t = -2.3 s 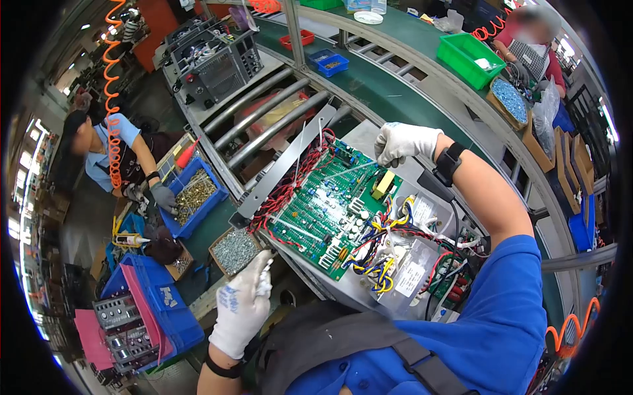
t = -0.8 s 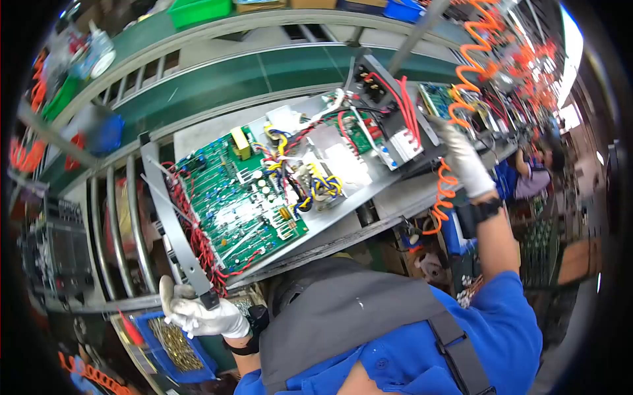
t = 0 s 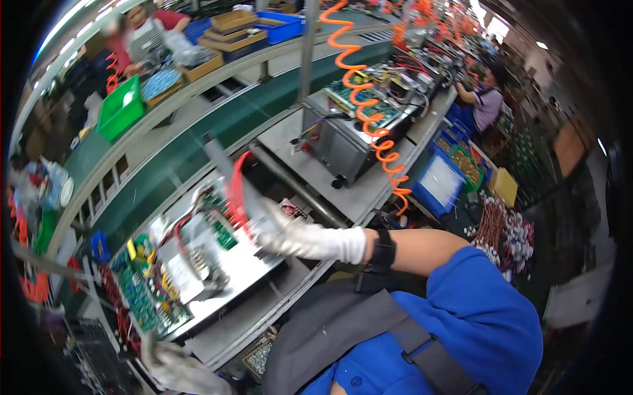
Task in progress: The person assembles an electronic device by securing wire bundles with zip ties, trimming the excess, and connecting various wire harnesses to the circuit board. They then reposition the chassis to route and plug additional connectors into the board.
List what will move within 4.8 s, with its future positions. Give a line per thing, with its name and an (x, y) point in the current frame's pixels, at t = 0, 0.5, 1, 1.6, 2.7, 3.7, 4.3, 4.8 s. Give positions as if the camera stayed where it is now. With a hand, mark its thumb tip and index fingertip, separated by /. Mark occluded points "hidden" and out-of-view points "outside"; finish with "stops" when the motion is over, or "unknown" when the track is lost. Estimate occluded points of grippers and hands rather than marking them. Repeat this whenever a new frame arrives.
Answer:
metal chassis with circuit board and red wire bundles: (188, 257) (168, 276) (155, 304) stops
metal chassis with circuit board and transformer: (361, 118) (361, 118) (361, 118) (361, 118) (289, 185) (289, 195) (270, 201) (287, 200)
left hand: (162, 353)/(148, 330) (279, 214)/(282, 198) (361, 190)/(359, 184) (349, 191)/(348, 188) (254, 292)/(248, 290) (282, 283)/(282, 280) (254, 271)/(247, 272) (262, 270)/(254, 273)
right hand: (266, 247)/(260, 204) (312, 253)/(285, 241) (447, 175)/(447, 171) (372, 196)/(367, 191) (394, 143)/(389, 134) (386, 130)/(374, 131) (382, 132)/(373, 119) (381, 136)/(373, 124)

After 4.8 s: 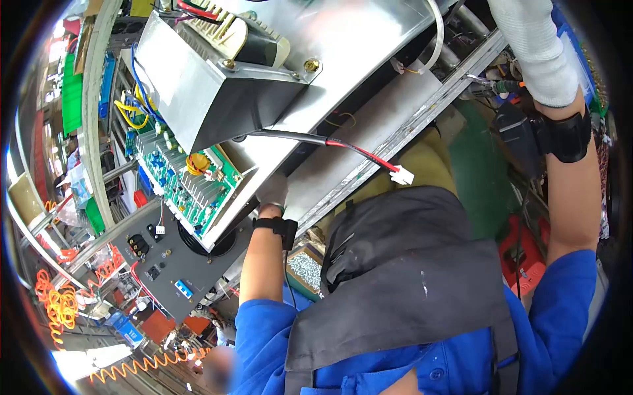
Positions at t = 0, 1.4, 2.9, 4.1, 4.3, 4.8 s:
metal chassis with circuit board and transformer: (257, 109) (270, 107) stops
left hand: (282, 170)/(275, 173) (347, 135)/(339, 141) (368, 138)/(363, 129) (351, 165)/(354, 162) (349, 163)/(353, 161) (349, 175)/(346, 169)
right hand: outside (458, 104)/(450, 101) (384, 95)/(385, 92) (352, 155)/(362, 151) (365, 134)/(377, 134) (377, 93)/(382, 80)

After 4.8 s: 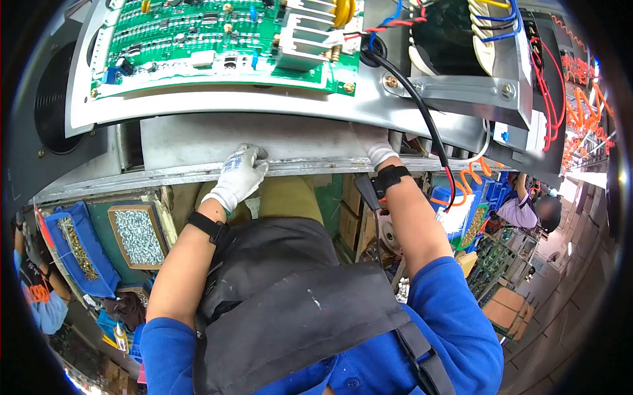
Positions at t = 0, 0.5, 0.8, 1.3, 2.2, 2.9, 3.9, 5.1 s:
metal chassis with circuit board and transformer: (356, 64) (356, 64) (356, 64) (358, 46) (405, 23) stops
red and green wire harness with white connector: hidden hidden hidden hidden (563, 71) (552, 56) hidden hidden
left hand: (263, 166)/(260, 158) (265, 166)/(262, 156) (266, 167)/(261, 156) (272, 174)/(265, 162) (557, 180)/(562, 145) (562, 76)/(550, 45) unknown
right hand: (339, 123)/(346, 117) (332, 130)/(337, 121) (340, 137)/(346, 128) (369, 157)/(375, 142) (545, 171)/(556, 130) (559, 88)/(551, 78) (543, 59)/(530, 53) (503, 37)/(497, 29)

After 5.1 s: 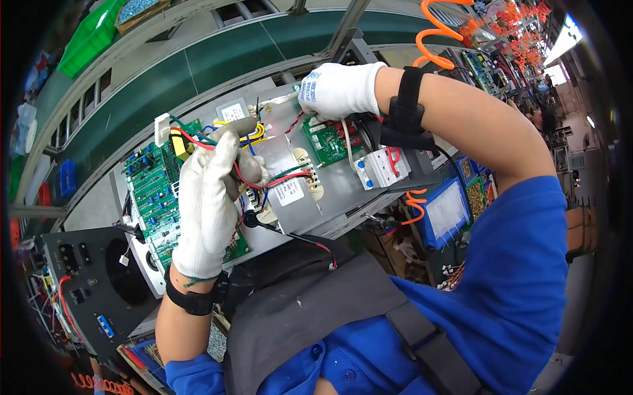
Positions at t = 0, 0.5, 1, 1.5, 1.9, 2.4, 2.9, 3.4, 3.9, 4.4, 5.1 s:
red and green wire harness with white connector: (213, 148) (210, 139) (307, 157) (332, 146) (341, 155) (340, 159) (343, 157) (327, 149) (328, 139) stops
white sleeved cable with connector: (279, 100) (279, 100) (279, 100) (279, 100) (279, 100) (279, 100) (279, 100) (283, 102) (198, 73) (196, 81) (215, 85)
left hand: (226, 129)/(255, 145) (237, 120)/(265, 134) (266, 108)/(236, 85) (223, 129)/(223, 109) (147, 256)/(150, 239) (152, 253)/(155, 239) (148, 252)/(153, 239) (257, 108)/(251, 84) (200, 37)/(206, 57) (197, 41)/(212, 70) (204, 59)/(218, 75)
right hand: (326, 113)/(321, 109) (305, 114)/(296, 100) (280, 82)/(268, 93) (322, 129)/(333, 113) (323, 128)/(326, 120) (331, 127)/(328, 123) (325, 124)/(325, 122) (332, 115)/(333, 112) (341, 89)/(335, 74) (293, 73)/(321, 62) (289, 87)/(305, 72)

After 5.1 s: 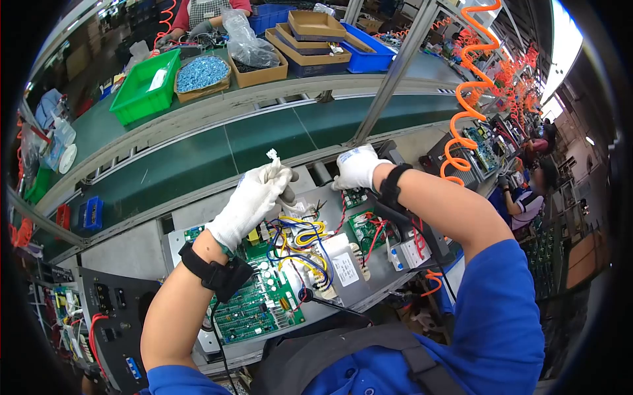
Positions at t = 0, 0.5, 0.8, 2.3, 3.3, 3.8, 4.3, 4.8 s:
white sleeved cable with connector: (281, 183) (273, 174) (299, 176) (261, 182) (360, 194) (370, 201) (363, 203) (344, 182)
twisted red and black wire: (343, 209) (333, 197) (349, 211) (353, 214) (350, 222) stops
left hand: (291, 170)/(295, 181) (288, 168)/(284, 151) (300, 170)/(299, 172) (238, 158)/(244, 151) (186, 260)/(190, 239) (204, 294)/(204, 272) (208, 288)/(206, 270) (300, 231)/(308, 211)
right hand: (338, 189)/(348, 175) (300, 149)/(301, 154) (318, 170)/(316, 167) (343, 174)/(343, 168) (372, 183)/(372, 180) (377, 186)/(375, 184) (364, 189)/(369, 182) (355, 165)/(346, 155)

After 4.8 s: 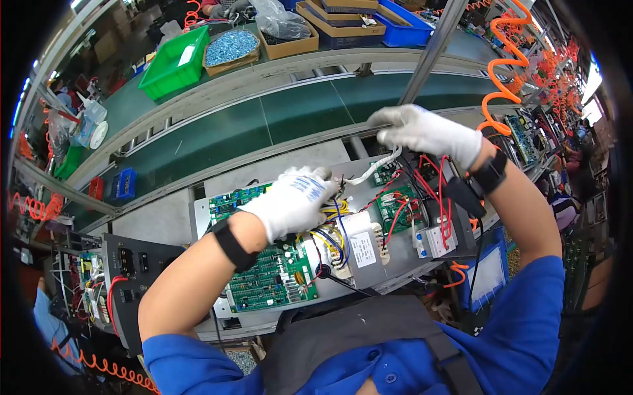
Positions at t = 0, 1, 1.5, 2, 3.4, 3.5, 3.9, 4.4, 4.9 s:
yellow and white wire bundle: (336, 208) (315, 172) (331, 165) stops
yellow and blue wire bundle: (328, 240) (302, 293) (302, 253) stops
dark green and black wire: hidden (334, 207) (334, 207) (330, 201) (382, 142) (382, 151) (379, 186) (375, 187) (374, 188)
left hand: (321, 205)/(331, 185) (260, 334)/(267, 325) (266, 227)/(272, 208) (314, 239)/(313, 235) (211, 265)/(210, 245) (213, 280)/(213, 264) (225, 278)/(228, 267) (226, 276)/(230, 266) (227, 274)/(230, 265)
right hand: (382, 140)/(375, 128) (313, 144)/(319, 136) (365, 190)/(366, 180) (358, 209)/(360, 208) (408, 131)/(403, 119) (401, 161)/(404, 154) (386, 206)/(396, 207) (387, 203)/(397, 209) (384, 211)/(401, 214)

